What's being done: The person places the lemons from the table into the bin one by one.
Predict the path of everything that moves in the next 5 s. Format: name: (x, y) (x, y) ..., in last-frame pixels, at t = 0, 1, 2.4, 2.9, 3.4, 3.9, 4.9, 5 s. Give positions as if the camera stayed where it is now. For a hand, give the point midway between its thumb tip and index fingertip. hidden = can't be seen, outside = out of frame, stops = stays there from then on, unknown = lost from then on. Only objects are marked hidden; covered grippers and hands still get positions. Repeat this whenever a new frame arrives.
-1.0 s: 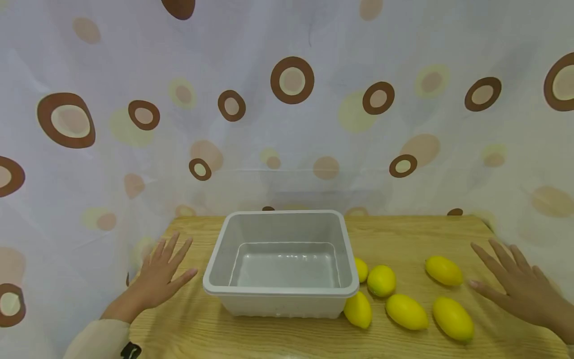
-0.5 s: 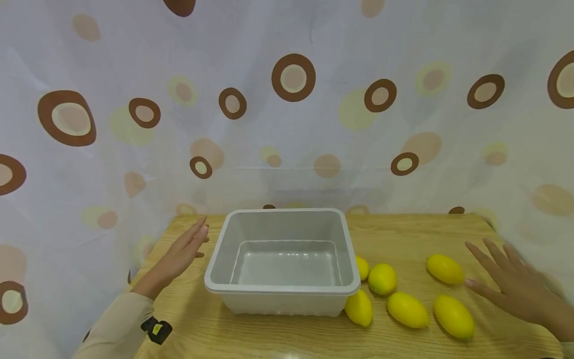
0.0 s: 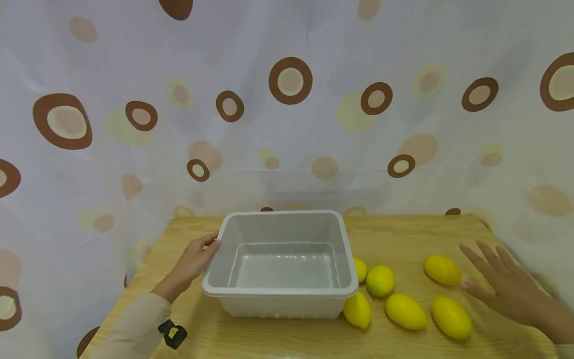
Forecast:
yellow lemon: (451, 318) (451, 318) (447, 313) (458, 312) (465, 294) (443, 261) (347, 206) (339, 202)
right hand: (461, 260) (450, 270) (435, 302) (447, 302) (454, 283) (431, 253) (343, 206) (337, 203)

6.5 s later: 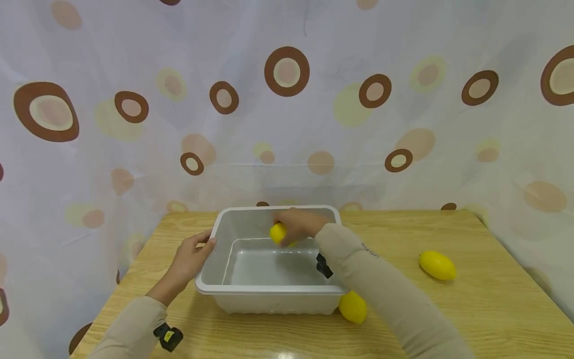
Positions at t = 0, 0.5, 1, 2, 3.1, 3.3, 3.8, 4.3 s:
yellow lemon: (282, 235) (292, 241) (297, 245) (298, 256) stops
right hand: (284, 235) (296, 240) (300, 244) (302, 244) (290, 237) (290, 228) (328, 194) (398, 210)

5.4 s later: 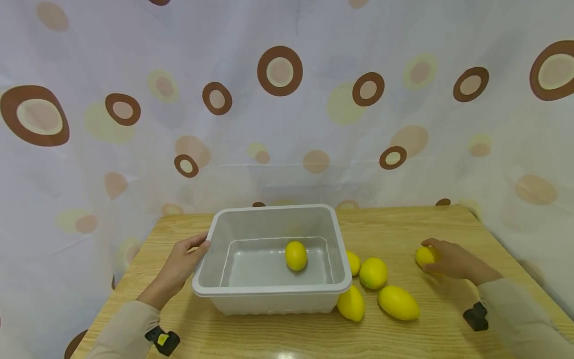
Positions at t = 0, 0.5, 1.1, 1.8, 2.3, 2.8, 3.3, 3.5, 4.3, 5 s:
yellow lemon: (430, 259) (430, 259) (430, 258) (430, 248) (422, 238) (411, 220) (387, 207) (373, 203) (304, 207) (291, 225)
right hand: (423, 253) (424, 254) (424, 254) (423, 244) (416, 233) (405, 216) (381, 206) (368, 201) (305, 207) (293, 224)

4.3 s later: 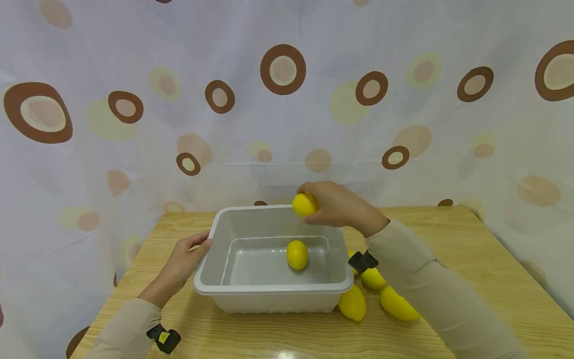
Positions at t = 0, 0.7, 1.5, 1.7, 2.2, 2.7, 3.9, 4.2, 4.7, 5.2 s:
yellow lemon: (307, 206) (293, 225) (307, 239) (309, 241) (311, 245) (311, 245) (316, 258) stops
right hand: (307, 206) (295, 223) (311, 238) (314, 241) (317, 244) (316, 244) (302, 241) (294, 230) (304, 196) (358, 200)

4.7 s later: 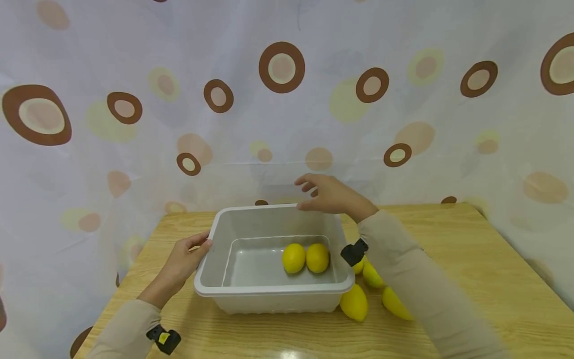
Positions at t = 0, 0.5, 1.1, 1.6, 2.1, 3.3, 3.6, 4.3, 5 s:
yellow lemon: (400, 304) (400, 304) (400, 304) (399, 300) (398, 302) (408, 272) (405, 241) (365, 211) (292, 215)
right hand: (303, 196) (358, 200) (386, 256) (393, 292) (391, 295) (401, 267) (397, 236) (359, 211) (294, 216)

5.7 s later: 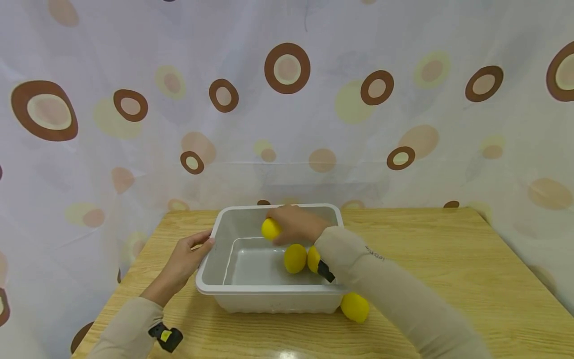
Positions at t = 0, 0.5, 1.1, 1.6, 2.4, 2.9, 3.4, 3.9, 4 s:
yellow lemon: (274, 229) (276, 238) (276, 240) (276, 241) (274, 243) (272, 255) stops
right hand: (279, 233) (282, 237) (283, 240) (282, 241) (280, 243) (282, 241) (281, 245) (276, 242) (273, 238)

